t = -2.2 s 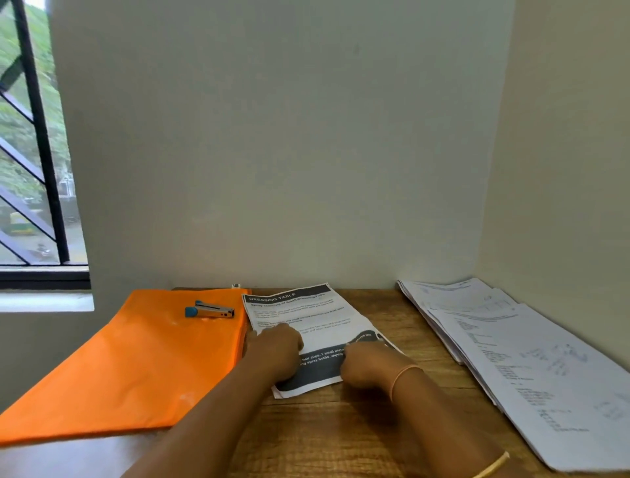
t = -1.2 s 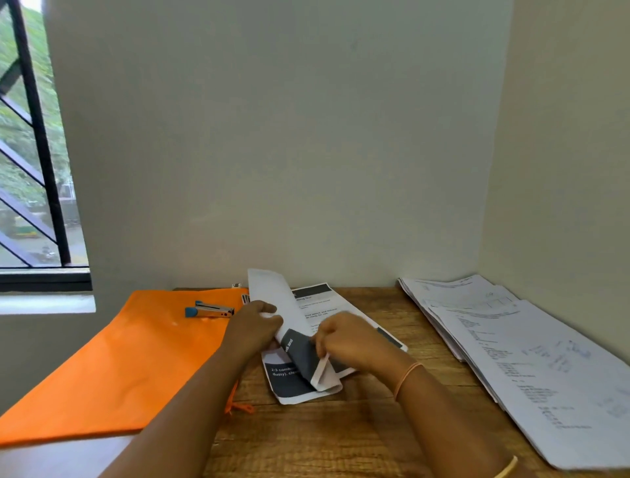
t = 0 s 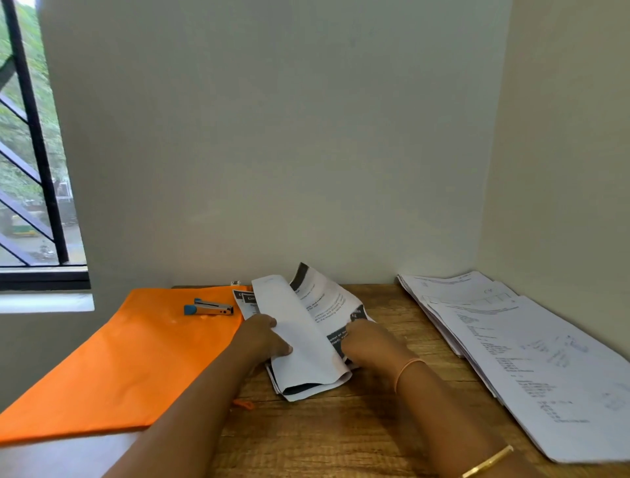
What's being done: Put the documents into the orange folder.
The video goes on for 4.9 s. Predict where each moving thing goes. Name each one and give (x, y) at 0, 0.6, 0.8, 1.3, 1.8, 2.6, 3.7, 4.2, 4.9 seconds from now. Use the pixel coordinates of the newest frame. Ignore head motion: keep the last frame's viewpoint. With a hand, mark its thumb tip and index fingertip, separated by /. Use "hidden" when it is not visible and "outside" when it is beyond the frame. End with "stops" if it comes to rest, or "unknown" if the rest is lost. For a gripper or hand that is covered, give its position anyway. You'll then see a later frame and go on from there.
left hand: (292, 343)/(272, 314) (292, 346)/(272, 315) (291, 346)/(272, 315) (265, 296)/(260, 315) (280, 335)/(256, 306) (281, 294)/(277, 323) (287, 324)/(286, 328) (276, 337)/(279, 326) (270, 313)/(279, 322)
right hand: (345, 347)/(342, 350) (336, 317)/(338, 299) (333, 305)/(335, 310) (293, 349)/(276, 333) (345, 362)/(348, 335) (295, 357)/(279, 352) (351, 364)/(360, 348) (299, 351)/(295, 351) (353, 363)/(354, 346)

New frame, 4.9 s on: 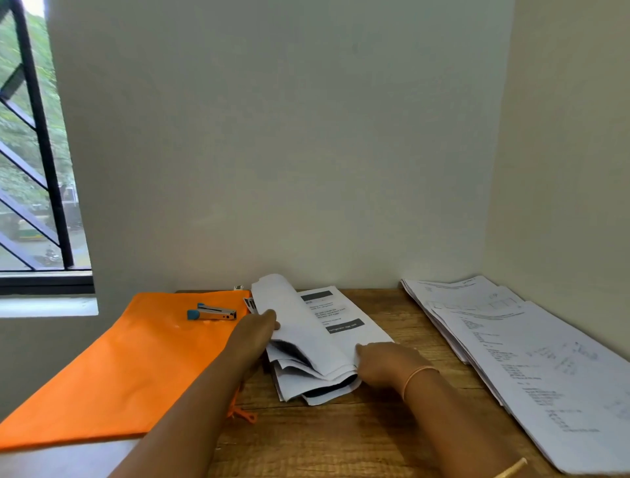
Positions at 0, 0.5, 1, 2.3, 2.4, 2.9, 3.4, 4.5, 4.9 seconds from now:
stack of black-banded printed documents: (315, 337) (312, 334) (312, 336) (313, 342) (313, 344) (303, 334) (309, 343) (306, 351) (314, 340)
left hand: (273, 318)/(282, 327) (280, 296)/(285, 327) (273, 325)/(262, 296) (283, 341)/(273, 300) (282, 339)/(280, 314) (268, 304)/(265, 334) (282, 330)/(272, 330) (303, 295)/(322, 310) (346, 336)/(344, 339)
right hand: (357, 369)/(358, 352) (323, 350)/(308, 349) (359, 352)/(354, 333) (377, 323)/(378, 332) (367, 317)/(368, 331) (288, 352)/(289, 353) (340, 372)/(346, 342) (345, 311)/(339, 302) (368, 314)/(361, 329)

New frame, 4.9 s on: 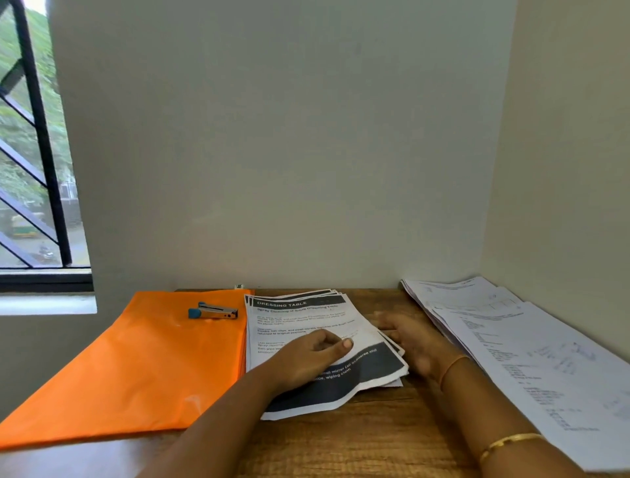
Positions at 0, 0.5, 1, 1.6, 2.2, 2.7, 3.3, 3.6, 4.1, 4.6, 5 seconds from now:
stack of black-banded printed documents: (317, 340) (329, 310) (335, 250) (345, 258) (348, 258) (343, 260) (317, 290) (287, 264) (329, 286) (347, 280) (349, 273)
left hand: (350, 335)/(346, 338) (300, 327)/(279, 299) (286, 280)/(274, 264) (294, 281)/(282, 265) (294, 296)/(292, 288) (290, 298)/(291, 282) (288, 298)/(293, 289) (270, 286)/(262, 278) (254, 295)/(244, 284) (278, 309)/(278, 294) (274, 304)/(272, 296)
right hand: (371, 314)/(364, 328) (388, 320)/(383, 306) (389, 287)/(388, 265) (396, 277)/(399, 262) (392, 291)/(393, 277) (392, 293)/(392, 279) (377, 300)/(388, 286) (358, 291)/(353, 296) (398, 290)/(395, 286) (411, 286)/(411, 281) (415, 286)/(417, 293)

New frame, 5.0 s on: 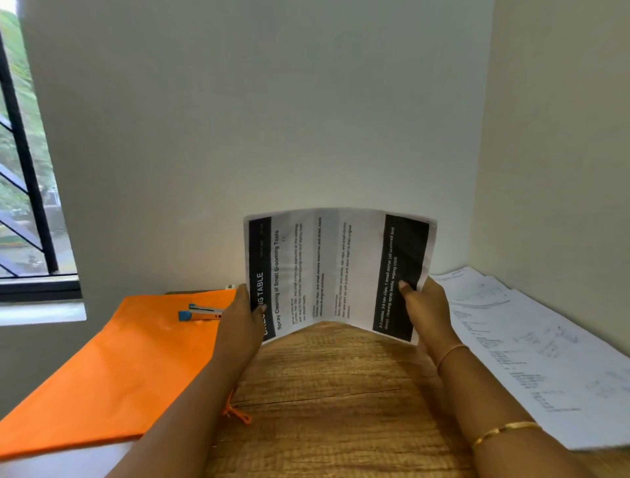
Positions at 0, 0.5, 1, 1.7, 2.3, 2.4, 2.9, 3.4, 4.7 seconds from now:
stack of black-banded printed documents: (337, 268) (335, 279) (318, 313) (302, 282) (319, 273) (321, 256) (322, 254) (301, 272) (331, 275)
left hand: (262, 302)/(260, 295) (263, 302)/(263, 294) (260, 313)/(269, 307) (277, 301)/(276, 296) (279, 299)/(278, 288) (272, 285)/(263, 271) (276, 297)/(264, 283) (264, 299)/(254, 285) (272, 322)/(262, 301)
right hand: (402, 279)/(404, 285) (403, 279)/(403, 282) (393, 298)/(389, 298) (336, 299)/(326, 296) (376, 279)/(364, 270) (378, 271)/(367, 263) (372, 288)/(361, 276) (367, 288)/(357, 300) (405, 289)/(392, 289)

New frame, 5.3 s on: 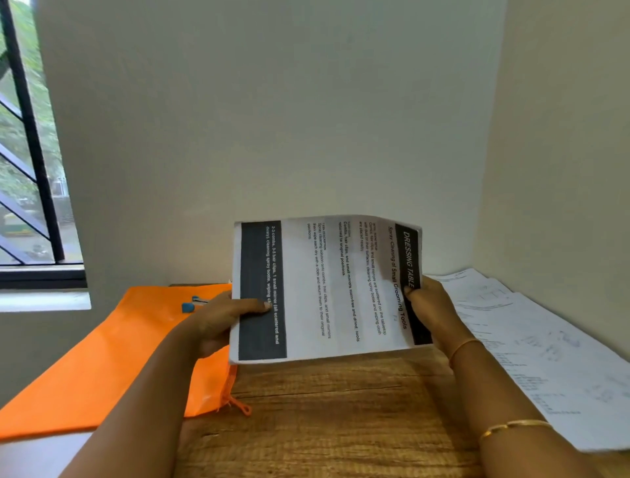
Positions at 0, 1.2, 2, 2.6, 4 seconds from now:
stack of black-banded printed documents: (330, 287) (335, 269) (336, 251) (327, 276) (335, 244)
left hand: (279, 310)/(271, 298) (283, 292)/(280, 284) (284, 299)/(273, 266) (294, 292)/(292, 277) (258, 282)/(251, 275)
right hand: (404, 283)/(395, 278) (368, 302)/(362, 280) (394, 269)/(388, 265) (388, 285)/(374, 272) (421, 253)/(417, 253)

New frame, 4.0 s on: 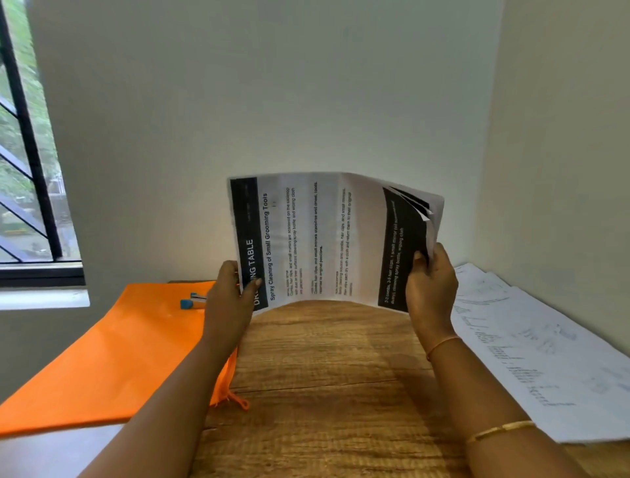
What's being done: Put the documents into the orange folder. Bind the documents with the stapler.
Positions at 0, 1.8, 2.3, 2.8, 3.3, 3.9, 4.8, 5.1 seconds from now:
stack of black-banded printed documents: (333, 239) (335, 323) (307, 332) (298, 341) (308, 326) (306, 337) (335, 348) (337, 355)
small blue and silver stapler: (196, 302) (196, 302) (196, 302) (196, 302) (193, 301) (267, 263) (305, 291) (303, 328)
left hand: (256, 278)/(249, 271) (249, 311)/(243, 308) (226, 314)/(218, 315) (214, 327)/(216, 323) (215, 334)/(215, 331) (218, 298)/(219, 279) (242, 282)/(248, 273) (235, 306)/(236, 299)
right hand: (418, 248)/(415, 248) (399, 313)/(408, 307) (340, 299)/(353, 291) (219, 290)/(226, 293) (197, 302)/(206, 301) (268, 273)/(266, 260) (302, 299)/(302, 273) (296, 342)/(298, 335)

